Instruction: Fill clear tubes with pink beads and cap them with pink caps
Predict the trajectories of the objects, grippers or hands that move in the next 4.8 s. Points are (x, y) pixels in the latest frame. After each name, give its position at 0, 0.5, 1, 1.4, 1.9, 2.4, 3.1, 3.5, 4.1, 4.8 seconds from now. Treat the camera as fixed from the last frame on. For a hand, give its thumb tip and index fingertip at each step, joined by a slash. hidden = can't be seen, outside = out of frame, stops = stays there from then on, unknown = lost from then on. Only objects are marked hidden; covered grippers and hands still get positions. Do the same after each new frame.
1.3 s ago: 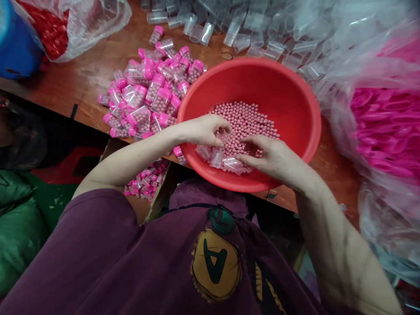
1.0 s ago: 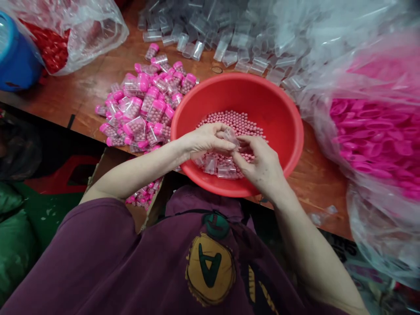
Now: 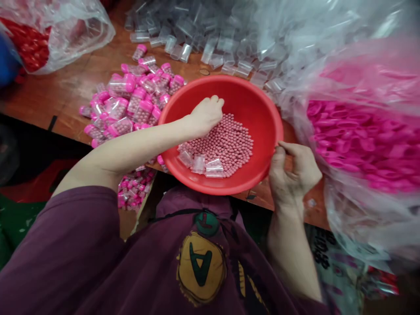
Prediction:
clear plastic tube: (232, 149) (248, 149) (237, 153) (239, 151) (232, 143) hidden hidden (253, 139) (227, 146) (227, 147)
pink plastic cap: hidden hidden hidden hidden hidden hidden hidden hidden (238, 126) (234, 134)
handful of pink caps: hidden (370, 127) (347, 155) (322, 156) (297, 156) stops
left hand: (209, 117)/(213, 119) (241, 152)/(245, 150) (242, 166)/(241, 151) (249, 163)/(247, 151) (231, 142)/(235, 144) (212, 135)/(219, 136) (228, 136)/(231, 140) (251, 151)/(254, 149) (229, 149)/(233, 145) (231, 152)/(233, 149)
right hand: (277, 149)/(268, 143) (322, 129)/(337, 120) (281, 149)/(275, 146) unknown

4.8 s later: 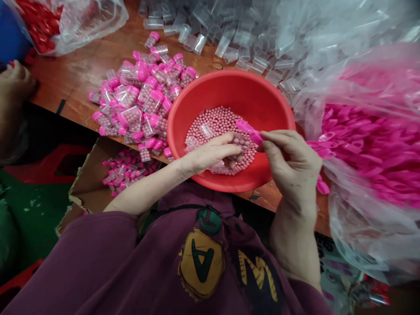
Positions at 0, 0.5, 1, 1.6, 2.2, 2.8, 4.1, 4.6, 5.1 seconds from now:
clear plastic tube: (239, 144) (238, 142) (237, 145) (240, 139) (236, 143) (242, 152) (246, 140) (224, 116) hidden
pink plastic cap: (249, 131) (250, 124) (240, 134) (249, 121) (238, 126) (248, 142) (251, 126) (227, 102) hidden
left hand: (243, 149)/(245, 146) (237, 151)/(245, 142) (239, 147)/(241, 147) (242, 141)/(243, 140) (244, 137)/(243, 142) (261, 152)/(246, 154) (254, 125)/(257, 137) (219, 103)/(228, 104) unknown
right hand: (262, 141)/(256, 134) (263, 135)/(258, 129) (254, 142)/(247, 137) (261, 134)/(254, 127) (247, 137)/(243, 135) (258, 120)/(241, 121) (234, 143)/(252, 115) (229, 143)/(234, 119) (213, 161)/(214, 153)

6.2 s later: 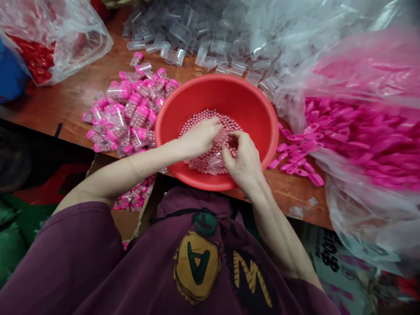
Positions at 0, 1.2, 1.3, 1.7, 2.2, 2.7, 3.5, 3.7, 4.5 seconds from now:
clear plastic tube: (221, 138) (232, 135) (228, 139) (227, 143) (226, 143) (224, 146) (226, 142) stops
left hand: (213, 134)/(219, 134) (228, 140)/(229, 138) (227, 143)/(226, 140) (228, 146)/(232, 136) (226, 146)/(231, 137) (223, 148)/(228, 140) (225, 144)/(227, 136) (225, 144)/(228, 137) (226, 140)/(226, 137)
right hand: (224, 146)/(222, 139) (295, 132)/(301, 131) unknown

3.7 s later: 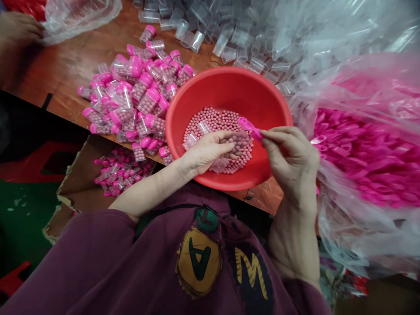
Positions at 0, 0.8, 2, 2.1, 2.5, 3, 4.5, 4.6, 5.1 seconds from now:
clear plastic tube: (240, 142) (240, 141) (240, 151) (240, 146) (239, 147) (235, 144) hidden hidden hidden
pink plastic cap: (250, 129) (245, 126) (251, 143) (248, 138) (247, 136) (244, 140) hidden hidden hidden
clear plastic tube: hidden hidden hidden hidden hidden hidden (215, 121) (225, 121) hidden
left hand: (239, 143)/(243, 136) (242, 140)/(242, 136) (251, 148)/(250, 146) (245, 140)/(247, 140) (247, 135)/(245, 142) (251, 145)/(242, 135) (213, 116)/(214, 103) (229, 128)/(230, 118) (215, 118)/(218, 117)
right hand: (261, 138)/(256, 133) (253, 133)/(249, 131) (262, 129)/(252, 123) (246, 144)/(250, 128) (224, 158)/(250, 125) (229, 157)/(247, 129) (213, 130)/(210, 120) (221, 132)/(215, 122) (300, 139)/(298, 127)

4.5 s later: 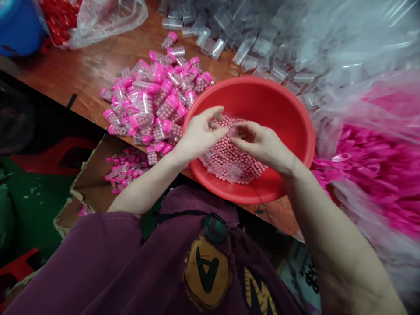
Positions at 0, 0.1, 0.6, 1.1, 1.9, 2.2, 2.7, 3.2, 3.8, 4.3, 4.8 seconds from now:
clear plastic tube: (232, 132) (245, 134) hidden hidden (259, 160) (251, 159) (249, 154) (245, 159) (245, 163) (244, 162) (242, 160)
pink plastic cap: hidden hidden hidden hidden (292, 151) (266, 150) (267, 145) (251, 150) (258, 157) (253, 155) (251, 155)
left hand: (232, 128)/(233, 114) (249, 142)/(249, 131) (232, 127)/(234, 126) (246, 156)/(248, 159) (267, 160)/(262, 155) (255, 163)/(259, 156) (251, 154)/(256, 153) (257, 152)/(257, 152) (265, 157)/(256, 158) (267, 158)/(260, 160) (258, 162)/(257, 161)
right hand: (229, 140)/(227, 130) (240, 145)/(234, 134) (327, 160)/(325, 147) (305, 191)/(299, 179) (292, 161)/(286, 139) (271, 155)/(266, 140) (272, 149)/(266, 140) (257, 154)/(250, 148) (266, 158)/(272, 143) (234, 165)/(248, 147) (237, 165)/(249, 142)

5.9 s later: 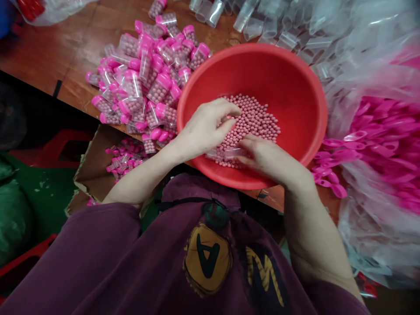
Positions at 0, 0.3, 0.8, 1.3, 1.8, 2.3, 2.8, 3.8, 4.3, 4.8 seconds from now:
clear plastic tube: (233, 154) (250, 132) (265, 134) (267, 134) (270, 134) (273, 134) (256, 140) (247, 148) (248, 140) (242, 140)
pink plastic cap: hidden hidden hidden hidden hidden hidden (272, 128) (260, 141) (275, 129) (253, 132)
left hand: (237, 118)/(242, 117) (233, 135)/(247, 131) (261, 138)/(268, 134) (227, 104)/(229, 107) (255, 138)/(258, 139) (279, 139)/(284, 138) (256, 145)/(268, 132) (256, 142)/(257, 149) (245, 138)/(257, 130) (241, 136)/(256, 129)
right hand: (236, 155)/(238, 153) (252, 140)/(252, 127) (273, 136)/(267, 122) (349, 143)/(344, 134) (332, 176)/(330, 170) (330, 136)/(335, 127) (272, 134)/(272, 122) (263, 147)/(261, 140) (276, 135)/(277, 123) (260, 137)/(253, 129)

